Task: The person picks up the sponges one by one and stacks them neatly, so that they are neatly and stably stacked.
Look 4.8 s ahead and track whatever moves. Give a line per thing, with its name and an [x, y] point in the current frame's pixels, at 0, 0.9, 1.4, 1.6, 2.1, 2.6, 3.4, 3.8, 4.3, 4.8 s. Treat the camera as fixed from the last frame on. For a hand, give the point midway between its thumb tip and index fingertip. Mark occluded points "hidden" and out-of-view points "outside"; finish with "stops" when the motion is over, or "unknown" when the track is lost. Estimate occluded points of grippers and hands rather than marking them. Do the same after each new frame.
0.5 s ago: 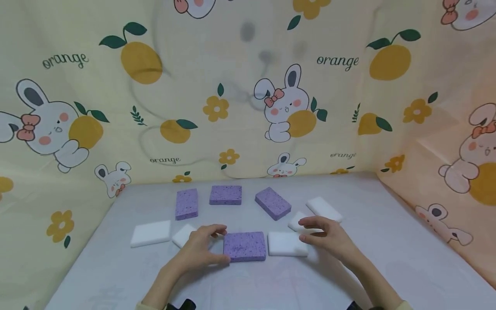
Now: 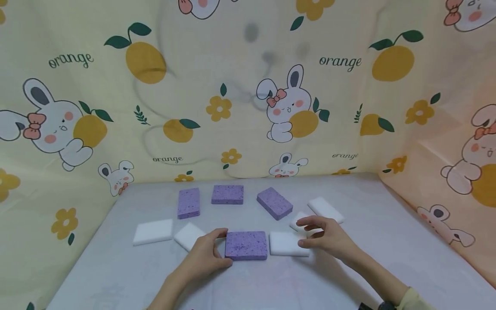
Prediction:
purple sponge: [246, 245] [248, 247] [238, 255] stops
white sponge: [289, 244] [289, 244] [289, 244] [289, 244] [288, 242] [287, 239] [283, 234] [276, 233] [250, 241] [246, 243]
right hand: [303, 233] [311, 238] [309, 241] [307, 243] [305, 243] [305, 240] [302, 234] [294, 234] [269, 240] [264, 242]

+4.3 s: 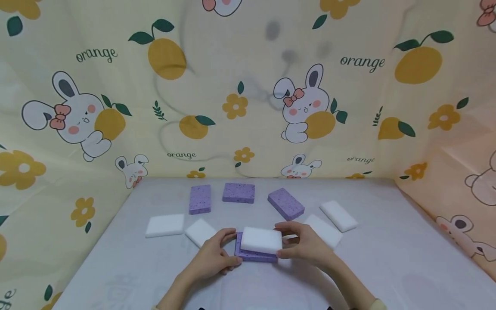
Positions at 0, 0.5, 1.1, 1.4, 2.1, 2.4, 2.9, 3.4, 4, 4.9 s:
white sponge: [200, 232] [200, 232] [200, 232] [200, 232] [200, 232] [200, 232] [200, 232] [205, 238] [209, 227] [244, 226]
left hand: [244, 244] [244, 243] [244, 244] [244, 245] [199, 224] [197, 224] [202, 224] [202, 226] [203, 222] [233, 230]

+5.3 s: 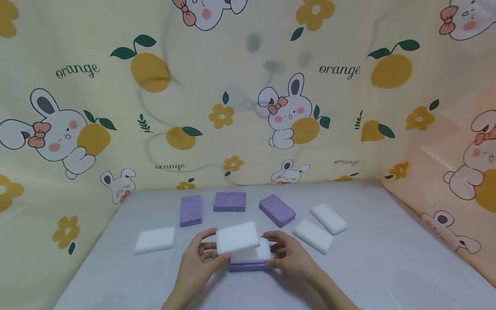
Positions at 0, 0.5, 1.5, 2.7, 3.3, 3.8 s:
white sponge: [237, 238] [245, 244] [249, 245] stops
left hand: [228, 242] [234, 248] [238, 244] stops
right hand: [269, 248] [270, 247] [269, 247] [269, 247] [300, 235] [325, 232]

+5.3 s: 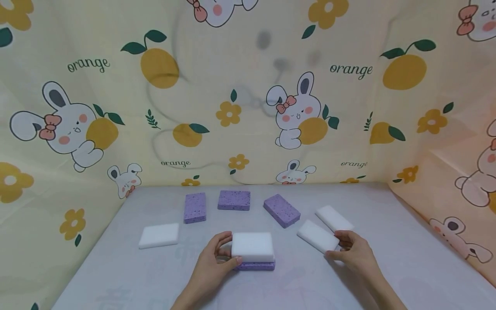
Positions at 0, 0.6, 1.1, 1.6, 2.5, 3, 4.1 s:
white sponge: [318, 237] [317, 237] [314, 233] [311, 232] [300, 231] [292, 234] [261, 235]
right hand: [335, 243] [334, 241] [330, 239] [328, 238] [317, 239] [309, 241] [280, 240]

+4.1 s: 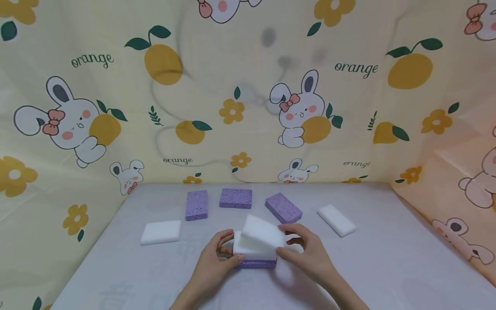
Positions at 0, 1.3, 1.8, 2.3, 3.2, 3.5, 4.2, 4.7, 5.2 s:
white sponge: [263, 233] [253, 236] stops
white sponge: [160, 232] [160, 232] [160, 232] [160, 232] [160, 232] [160, 232] [161, 232] [160, 217] [171, 215]
left hand: [243, 242] [243, 242] [242, 241] [204, 230] [156, 225] [157, 226] [159, 231] [157, 221] [167, 221]

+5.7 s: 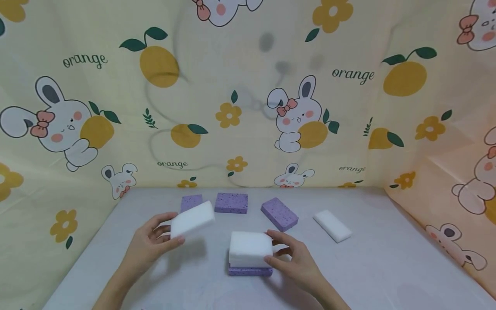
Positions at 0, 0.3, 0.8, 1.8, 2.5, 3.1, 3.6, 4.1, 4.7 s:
white sponge: [192, 220] [223, 228] [249, 234] [251, 239] stops
left hand: [186, 226] [214, 231] [240, 234] stops
right hand: [269, 245] [270, 244] [270, 243] [272, 242] [273, 241] [272, 242] [273, 242] [288, 240] [342, 220]

